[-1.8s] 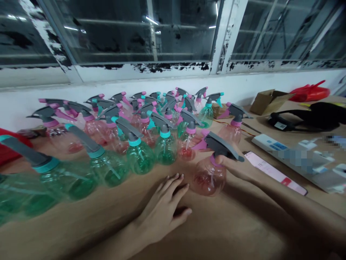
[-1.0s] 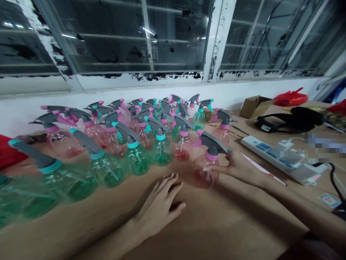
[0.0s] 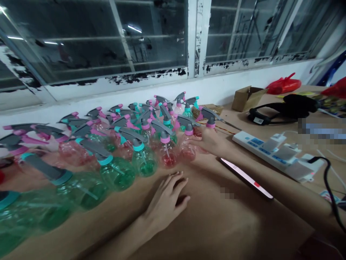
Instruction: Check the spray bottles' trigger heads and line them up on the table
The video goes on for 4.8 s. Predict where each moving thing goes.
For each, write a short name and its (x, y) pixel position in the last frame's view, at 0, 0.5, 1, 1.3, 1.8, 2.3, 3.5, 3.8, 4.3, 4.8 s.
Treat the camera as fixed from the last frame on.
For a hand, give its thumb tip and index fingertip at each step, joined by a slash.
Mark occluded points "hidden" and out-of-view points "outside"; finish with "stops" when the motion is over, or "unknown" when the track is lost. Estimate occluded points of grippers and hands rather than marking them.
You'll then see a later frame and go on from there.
pink spray bottle with grey trigger head: (208, 127) (208, 127) (210, 132) (226, 141) (172, 203) (157, 216) (158, 196) (157, 195) (159, 194) (161, 194)
left hand: (185, 196)/(189, 182) (184, 195)/(188, 180) (182, 192)/(188, 181) (181, 193)/(188, 184) (176, 222)/(165, 183) (169, 236)/(162, 194) (161, 230)/(155, 192) (160, 228)/(155, 194) (160, 227)/(156, 197) (159, 227)/(156, 197)
right hand: (186, 141)/(190, 135) (210, 138)/(212, 142) (207, 121)/(208, 126) (227, 131)/(226, 129) (171, 203)/(177, 198) (134, 220)/(126, 200) (149, 182)/(147, 177) (149, 181)/(151, 180) (149, 182)/(154, 181) (151, 182)/(156, 180)

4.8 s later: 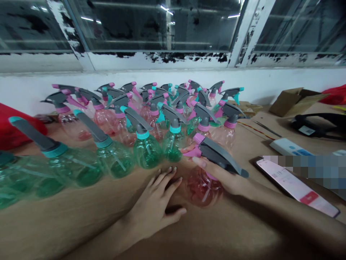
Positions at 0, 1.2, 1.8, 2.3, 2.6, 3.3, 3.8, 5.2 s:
right hand: (193, 163)/(197, 163) (194, 163)/(193, 161) (194, 161)/(183, 151) (194, 163)/(183, 153) (193, 162)/(183, 149) (197, 161)/(195, 164) (194, 163)/(183, 145) (195, 162)/(183, 149)

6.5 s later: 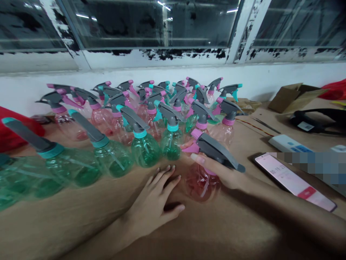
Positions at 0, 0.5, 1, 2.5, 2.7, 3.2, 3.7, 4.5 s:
pink spray bottle with grey trigger head: (205, 173) (205, 174) (206, 173) (208, 176) (207, 174) (206, 174) (233, 166) (267, 155)
left hand: (182, 206)/(180, 178) (182, 206)/(180, 179) (182, 206)/(180, 179) (182, 208)/(180, 179) (182, 208)/(180, 180) (183, 208)/(180, 180) (181, 204)/(179, 178) (202, 197)/(202, 179)
right hand: (192, 158)/(182, 146) (191, 158)/(181, 150) (192, 159)/(184, 148) (197, 160)/(195, 161) (195, 159)/(186, 152) (195, 159)/(188, 154) unknown

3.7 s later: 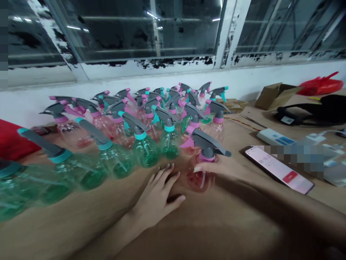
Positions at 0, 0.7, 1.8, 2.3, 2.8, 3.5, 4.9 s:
pink spray bottle with grey trigger head: (223, 157) (252, 146) (237, 126) stops
left hand: (183, 197)/(179, 174) (201, 189)/(200, 174) (213, 183)/(213, 169) (122, 238)/(128, 213) outside outside (192, 214)/(177, 169)

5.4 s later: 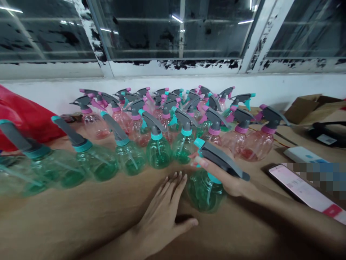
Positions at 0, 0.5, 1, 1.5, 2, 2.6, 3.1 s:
right hand: (198, 161)/(198, 165) (194, 166)/(189, 155) (196, 166)/(190, 155) (198, 163)/(198, 167) (196, 167)/(191, 157) (197, 167)/(191, 155) (201, 161)/(202, 167)

